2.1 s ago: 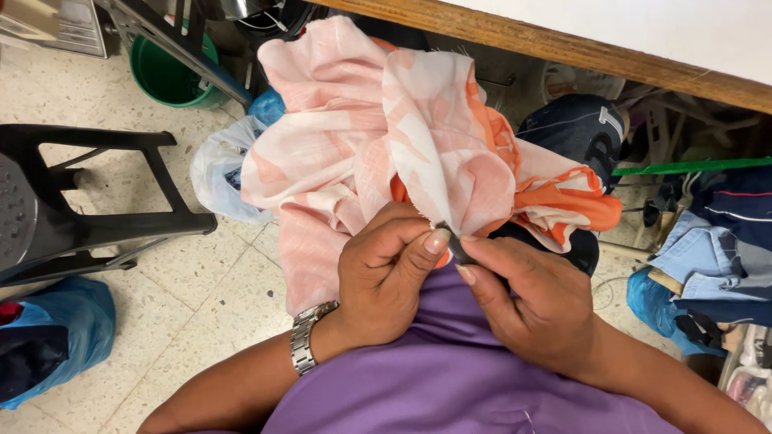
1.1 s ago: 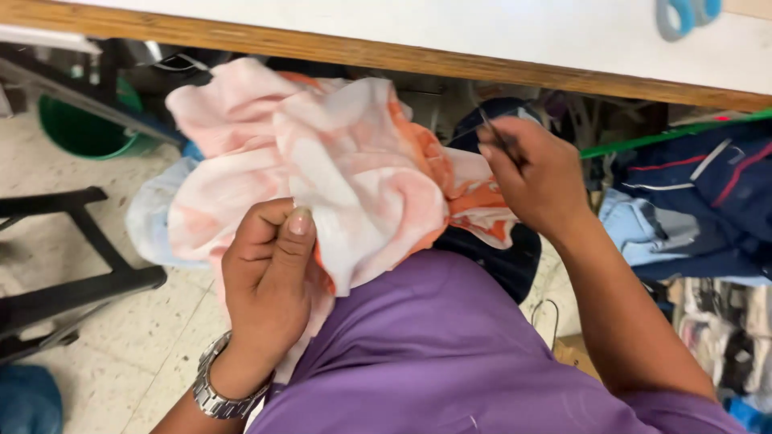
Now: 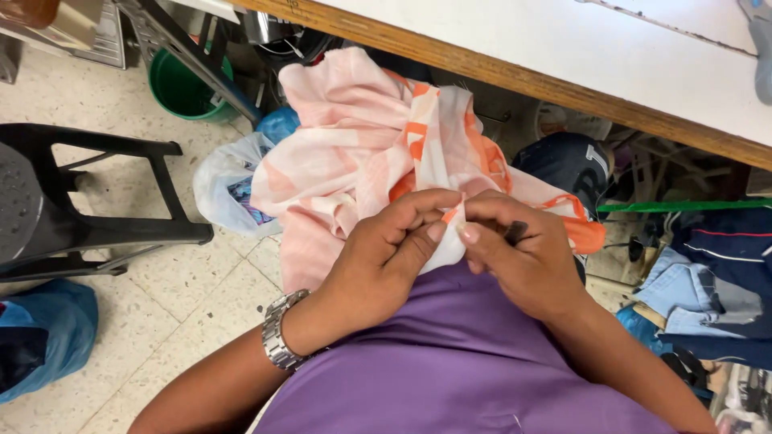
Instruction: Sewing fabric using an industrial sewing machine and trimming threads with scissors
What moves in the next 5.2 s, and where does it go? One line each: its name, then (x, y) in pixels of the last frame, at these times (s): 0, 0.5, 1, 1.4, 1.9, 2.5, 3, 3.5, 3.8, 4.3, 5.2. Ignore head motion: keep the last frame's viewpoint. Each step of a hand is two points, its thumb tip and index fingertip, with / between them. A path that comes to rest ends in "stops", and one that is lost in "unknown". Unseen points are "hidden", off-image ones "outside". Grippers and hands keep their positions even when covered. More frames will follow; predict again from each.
thin metal blade with red end: (515, 231) (510, 242) (498, 263) (525, 242) (538, 224) (509, 232) (486, 233) (484, 228) hidden hidden (469, 336)
left hand: (439, 228)/(461, 197) (454, 229)/(452, 217) (454, 224)/(446, 222) (445, 229)/(445, 223) (446, 226)/(456, 215) (457, 231)/(470, 229) (459, 234)/(474, 229) (456, 231)/(470, 235) (457, 235)/(474, 229) (463, 242)/(472, 228) (432, 209)/(442, 216)
right hand: (469, 225)/(456, 221) (467, 219)/(467, 226) (471, 224)/(469, 229) (476, 227)/(470, 231) (487, 215)/(473, 217) (512, 243)/(515, 208) (490, 241)/(492, 221) (502, 231)/(492, 217) (498, 241)/(496, 234) (485, 234)/(479, 233) (447, 315)/(439, 312)

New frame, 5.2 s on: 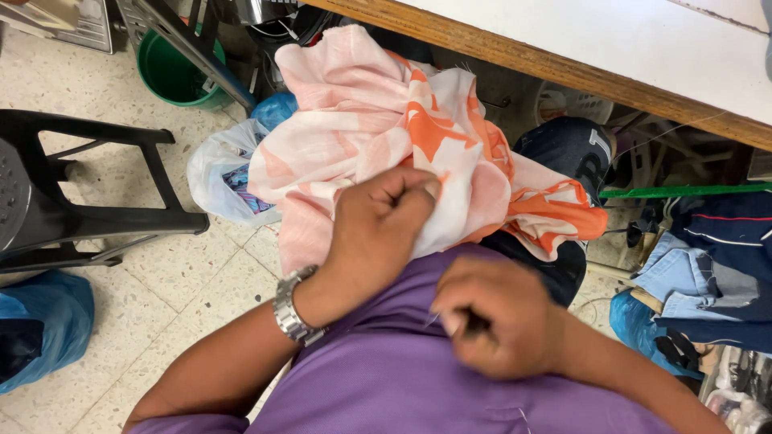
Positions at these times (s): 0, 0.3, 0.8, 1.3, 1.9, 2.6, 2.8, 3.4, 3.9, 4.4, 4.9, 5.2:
orange and white patterned fabric: (392, 139) (389, 137) (364, 136) (407, 129) (398, 150) (406, 146) (403, 145) (397, 146) (396, 145) (378, 148) (372, 145) (377, 154)
thin metal blade with red end: (474, 322) (524, 258) (544, 285) (567, 318) (516, 266) (523, 256) (526, 251) (506, 257) (543, 249) (488, 259) hidden hidden
left hand: (435, 193)/(445, 200) (443, 194)/(452, 203) (445, 230)/(452, 215) (413, 171)/(417, 161) (438, 241)/(447, 244) (448, 244)/(471, 234) (446, 244)/(469, 233) (450, 248)/(465, 241) (443, 247)/(457, 237) (443, 258)/(446, 259) (430, 263)/(429, 276) (411, 294)/(398, 311)
right hand: (452, 301)/(443, 298) (468, 256)/(491, 252) (458, 228)/(454, 226) (518, 265)/(510, 255) (452, 263)/(451, 253) (474, 237)/(463, 225) (486, 230)/(474, 224) (475, 237)/(472, 239) (486, 257)/(503, 213) (448, 239)/(451, 241) (456, 246)/(459, 264) (541, 213)/(544, 209)

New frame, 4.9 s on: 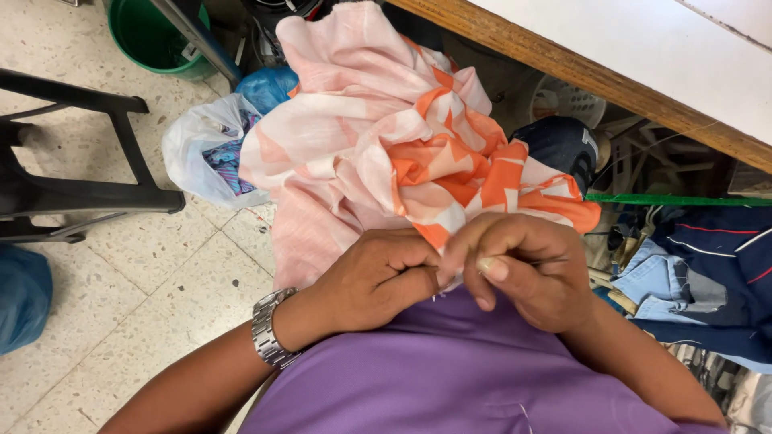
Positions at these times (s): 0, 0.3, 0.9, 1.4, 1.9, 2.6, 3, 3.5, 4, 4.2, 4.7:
orange and white patterned fabric: (392, 142) (398, 153) (430, 132) (447, 127) (412, 156) (398, 153) (410, 157) (407, 162) (412, 178) stops
thin metal blade with red end: hidden hidden hidden hidden hidden (492, 240) (492, 249) (487, 261) (480, 297) (478, 301) (475, 317)
left hand: (447, 273)/(444, 286) (428, 306)/(410, 321) (478, 214)/(498, 188) (517, 194)/(508, 186) (446, 254)/(445, 272) (439, 227)/(438, 252) (457, 236)/(453, 265) (461, 248)/(457, 270) (460, 276)/(453, 286) (459, 276)/(452, 283) (457, 274)/(450, 279)
right hand: (483, 261)/(484, 279) (551, 222)/(555, 218) (521, 246)/(506, 240) (477, 258)/(539, 192) (511, 83)/(511, 42) (517, 243)/(499, 223) (517, 261)/(497, 240) (498, 269)/(481, 248) (492, 310)/(468, 292) (493, 315)/(469, 294) (493, 332)/(470, 306)

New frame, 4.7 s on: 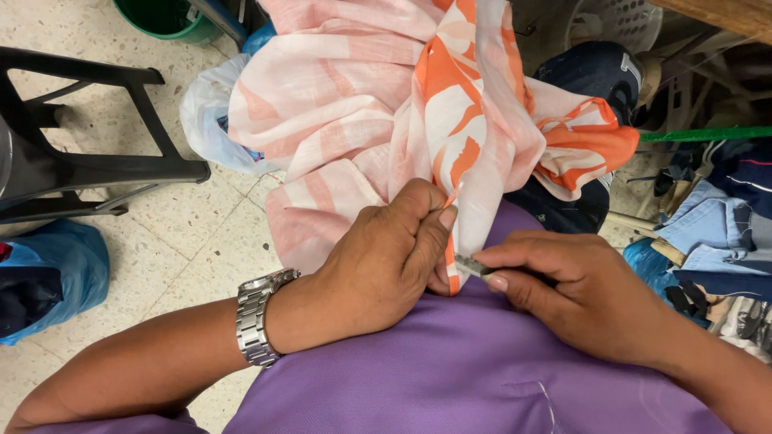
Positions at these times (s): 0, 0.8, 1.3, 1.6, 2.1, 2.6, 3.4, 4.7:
orange and white patterned fabric: (392, 118) (399, 112) (392, 88) (385, 91) (392, 85) (399, 81) (406, 87) (418, 38)
thin metal blade with red end: (478, 268) (489, 277) (529, 233) (528, 231) (543, 247) (539, 216) (532, 206) hidden
left hand: (451, 220)/(446, 228) (451, 203)/(447, 218) (453, 174)/(445, 184) (452, 176)/(445, 184) (454, 168)/(445, 176) (472, 168)/(466, 157) (439, 192)/(415, 213) (459, 103)/(461, 119)
right hand: (496, 283)/(472, 257) (508, 286)/(479, 267) (468, 226)/(473, 226) (486, 222)/(474, 226) (501, 234)/(488, 232) (491, 209)/(485, 211) (480, 206)/(478, 204) outside

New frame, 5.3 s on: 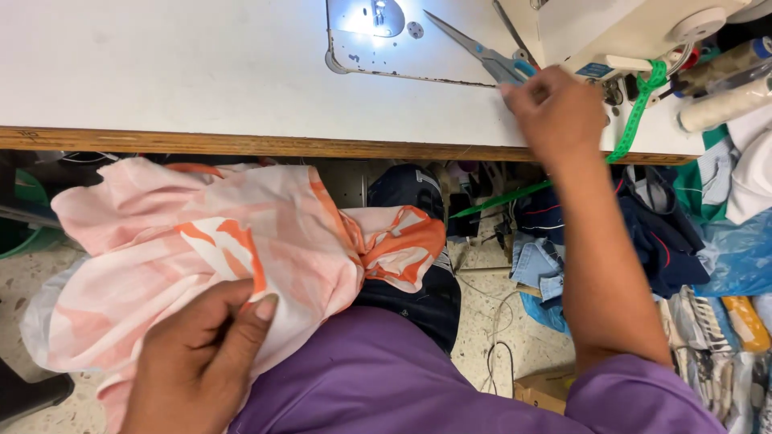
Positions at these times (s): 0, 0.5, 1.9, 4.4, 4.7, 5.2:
orange and white patterned fabric: (229, 259) (224, 260) (254, 266) (254, 266) (228, 255) (208, 266)
blue and grey scissors: (492, 60) (492, 60) (556, 188) hidden (475, 118) (475, 118)
left hand: (268, 308)/(278, 304) (293, 314)/(302, 304) (500, 56)/(495, 88) (321, 380)/(329, 356) (288, 332)/(287, 307) (321, 331)/(310, 341)
right hand: (504, 86)/(524, 95) (612, 110)/(629, 88) (572, 224)/(550, 201) (463, 138)/(464, 139) (341, 279)/(325, 278) (353, 301)/(331, 292)

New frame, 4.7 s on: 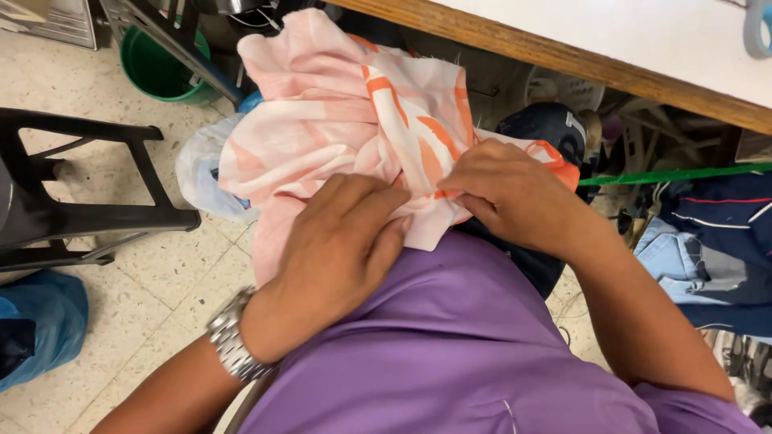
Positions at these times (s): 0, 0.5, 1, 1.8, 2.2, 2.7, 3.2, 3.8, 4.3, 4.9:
orange and white patterned fabric: (362, 133) (349, 133) (358, 141) (367, 144) (370, 146) (370, 149) (374, 147) (372, 155) (370, 150) (368, 146)
left hand: (406, 220)/(409, 197) (442, 229)/(427, 235) (417, 244)/(408, 238) (420, 243)/(448, 212) (404, 256)/(435, 222) (470, 256)/(472, 234) (464, 246)/(485, 241) (476, 263)/(491, 255) (460, 242)/(465, 227) (451, 239)/(445, 247)
right hand: (456, 195)/(440, 189) (471, 216)/(454, 198) (498, 224)/(482, 212) (541, 242)/(519, 247) (554, 232)/(546, 223) (520, 238)/(519, 235) (519, 260)/(515, 256) (508, 258)/(502, 253) (496, 249)/(491, 251) (488, 231)/(481, 235)

